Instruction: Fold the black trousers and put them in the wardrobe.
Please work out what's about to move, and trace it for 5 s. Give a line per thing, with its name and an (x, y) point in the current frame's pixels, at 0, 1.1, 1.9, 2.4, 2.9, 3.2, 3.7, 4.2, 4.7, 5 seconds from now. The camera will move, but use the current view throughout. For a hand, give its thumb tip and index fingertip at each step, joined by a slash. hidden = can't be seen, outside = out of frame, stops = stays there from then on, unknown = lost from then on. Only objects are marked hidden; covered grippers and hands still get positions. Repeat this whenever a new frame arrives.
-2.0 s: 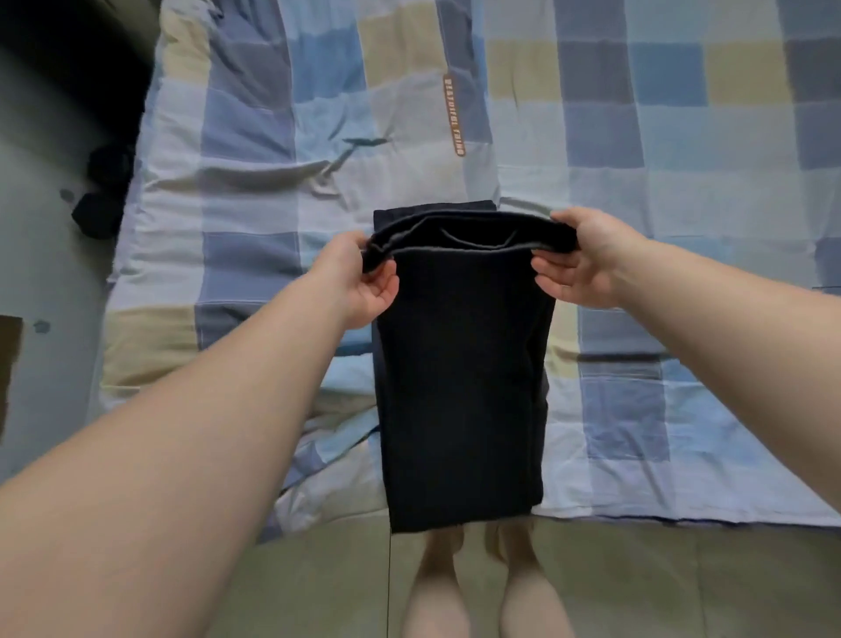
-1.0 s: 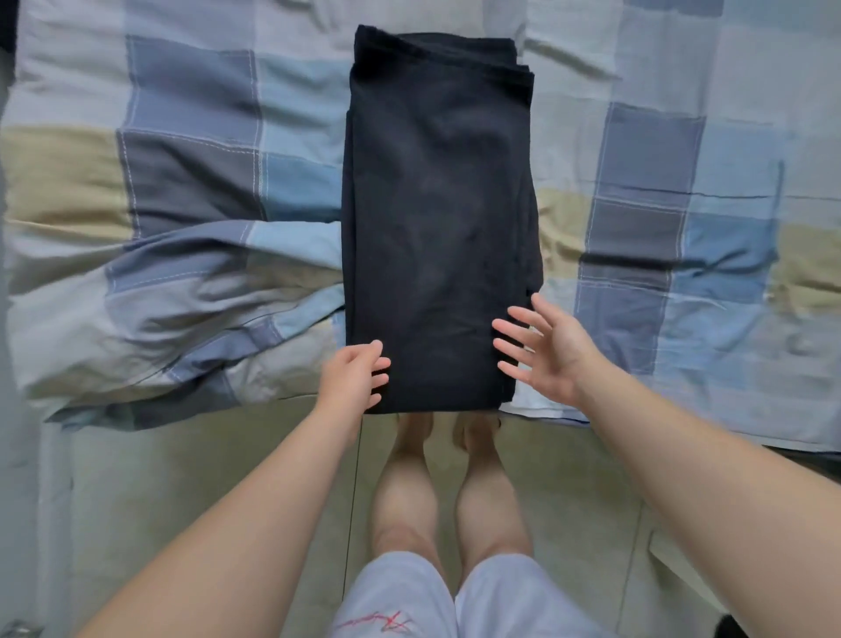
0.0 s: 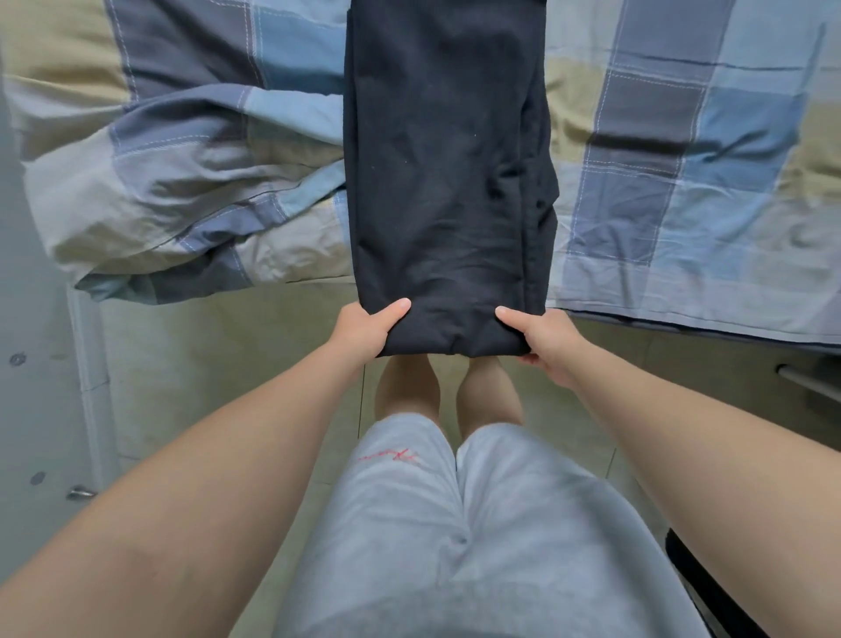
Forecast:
black trousers: (449, 171) (457, 53) (450, 40) (458, 50) (484, 102) (503, 206) (542, 317) outside outside outside
left hand: (406, 300)/(392, 306) (375, 3)/outside (426, 66)/(370, 8) (422, 43)/(366, 56) (437, 97)/(391, 102) (448, 172)/(421, 190) (483, 215)/(417, 228) outside/(812, 355) outside outside
right hand: (493, 310)/(502, 311) (572, 10)/(559, 24) (477, 85)/(521, 34) (497, 82)/(507, 87) (532, 124)/(532, 129) (557, 213)/(542, 234) (613, 333)/(585, 345) outside outside outside

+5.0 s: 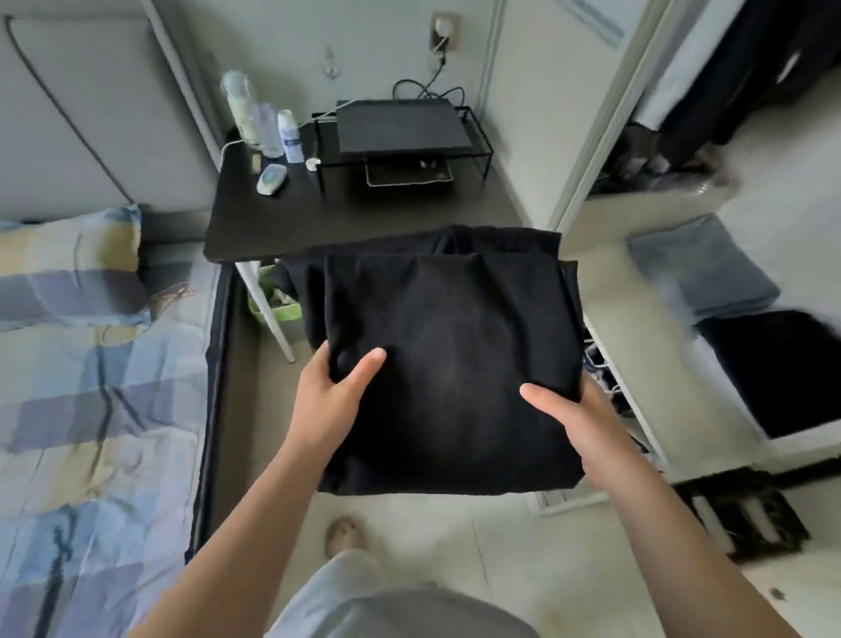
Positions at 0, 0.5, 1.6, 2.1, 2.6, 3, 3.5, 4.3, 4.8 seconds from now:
black trousers: (452, 375) (635, 269) (725, 293) (717, 267) (714, 256) stops
left hand: (380, 350)/(369, 335) (605, 205)/(588, 204) (742, 244)/(729, 246) (724, 225)/(703, 219) (692, 268)/(698, 256) (672, 289)/(700, 266) (658, 271)/(701, 255) (654, 271)/(663, 252) (603, 271)/(615, 242)
right hand: (521, 392)/(524, 359) (691, 283)/(711, 281) (767, 302)/(785, 318) (744, 265)/(758, 280) (684, 277)/(723, 266) (674, 294)/(710, 274) (686, 290)/(717, 270) (665, 293)/(703, 279) (614, 291)/(643, 259)

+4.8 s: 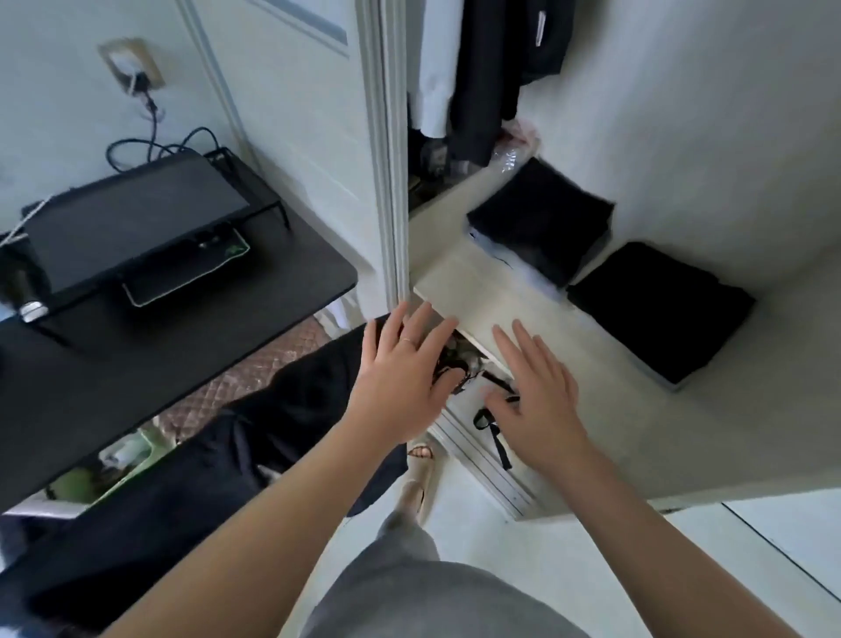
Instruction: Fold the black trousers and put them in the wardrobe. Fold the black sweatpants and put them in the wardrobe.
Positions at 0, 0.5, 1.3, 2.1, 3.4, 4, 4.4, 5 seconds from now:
black drawstring sweatpants: (217, 480) (217, 480) outside hidden hidden hidden hidden hidden
left hand: (459, 365)/(454, 314) (187, 523)/(129, 478) outside unknown
right hand: (483, 382)/(495, 324) (311, 482)/(307, 408) (118, 548)/(135, 550) unknown

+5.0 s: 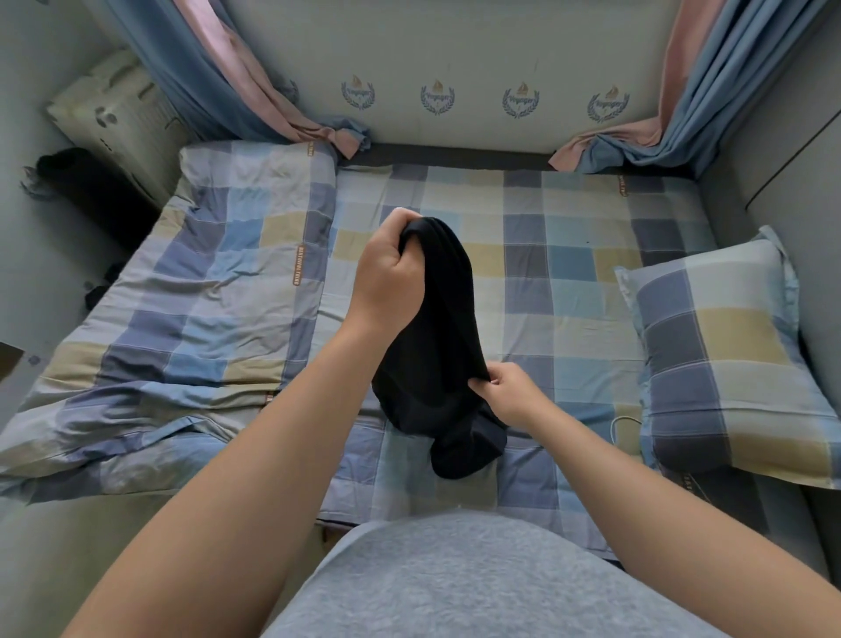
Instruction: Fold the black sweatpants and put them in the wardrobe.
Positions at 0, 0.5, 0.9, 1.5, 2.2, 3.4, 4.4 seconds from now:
black drawstring sweatpants: (436, 355) (466, 395) (476, 371) (449, 373) (510, 368) (466, 413) (454, 412)
left hand: (413, 237)/(427, 246) (472, 367)/(469, 347) (461, 328)/(475, 338) (446, 259)/(461, 263) (484, 382)/(441, 341) (457, 339)/(494, 304) (469, 317)/(473, 290)
right hand: (469, 378)/(461, 385) (493, 312)/(483, 326) (500, 287)/(487, 278) (486, 366)/(480, 364) (561, 269)/(529, 273) (497, 348)/(489, 353) (460, 367)/(461, 331)

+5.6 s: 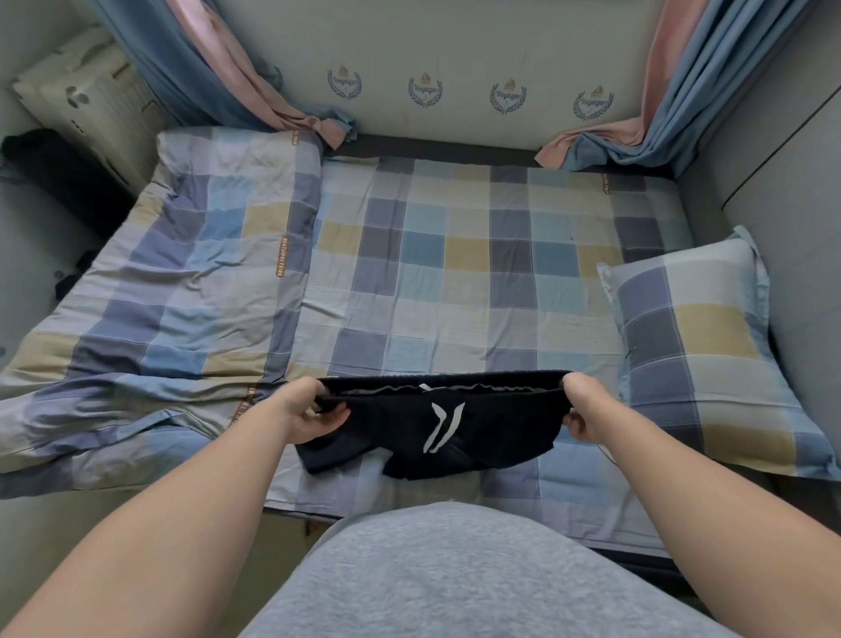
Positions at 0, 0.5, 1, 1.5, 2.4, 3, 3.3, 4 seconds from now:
black drawstring sweatpants: (440, 424) (435, 390) (435, 292) (431, 31) outside hidden hidden hidden
left hand: (330, 398)/(335, 392) (340, 313)/(344, 332) (306, 133)/(299, 148) outside unknown
right hand: (569, 394)/(558, 393) (558, 347)/(555, 329) (598, 142)/(619, 157) outside unknown

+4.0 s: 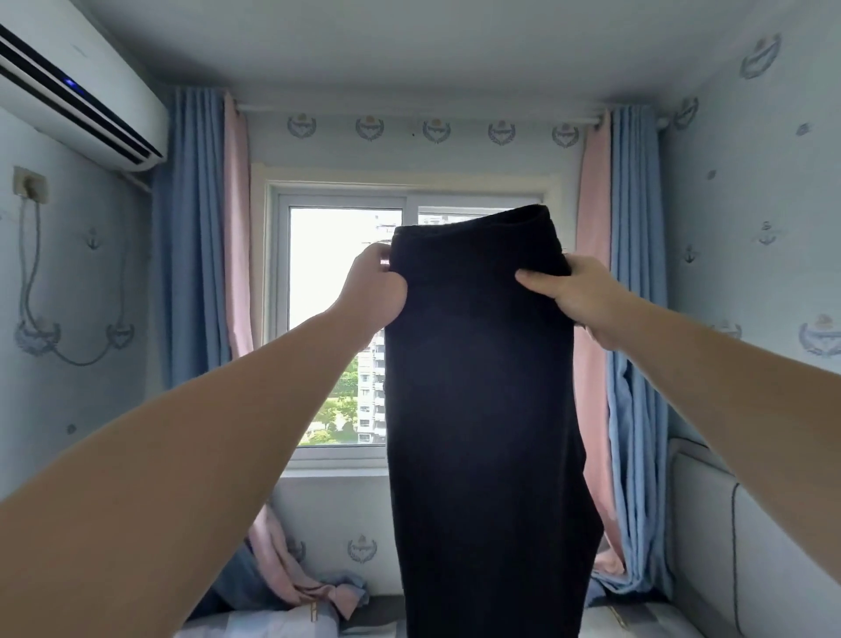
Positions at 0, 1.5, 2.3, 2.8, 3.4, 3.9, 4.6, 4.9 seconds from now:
black drawstring sweatpants: (486, 441) outside outside outside outside outside outside outside
left hand: (390, 289)/(405, 260) outside outside outside outside outside outside outside
right hand: (516, 269)/(523, 264) (293, 625)/(295, 625) outside outside outside outside outside outside

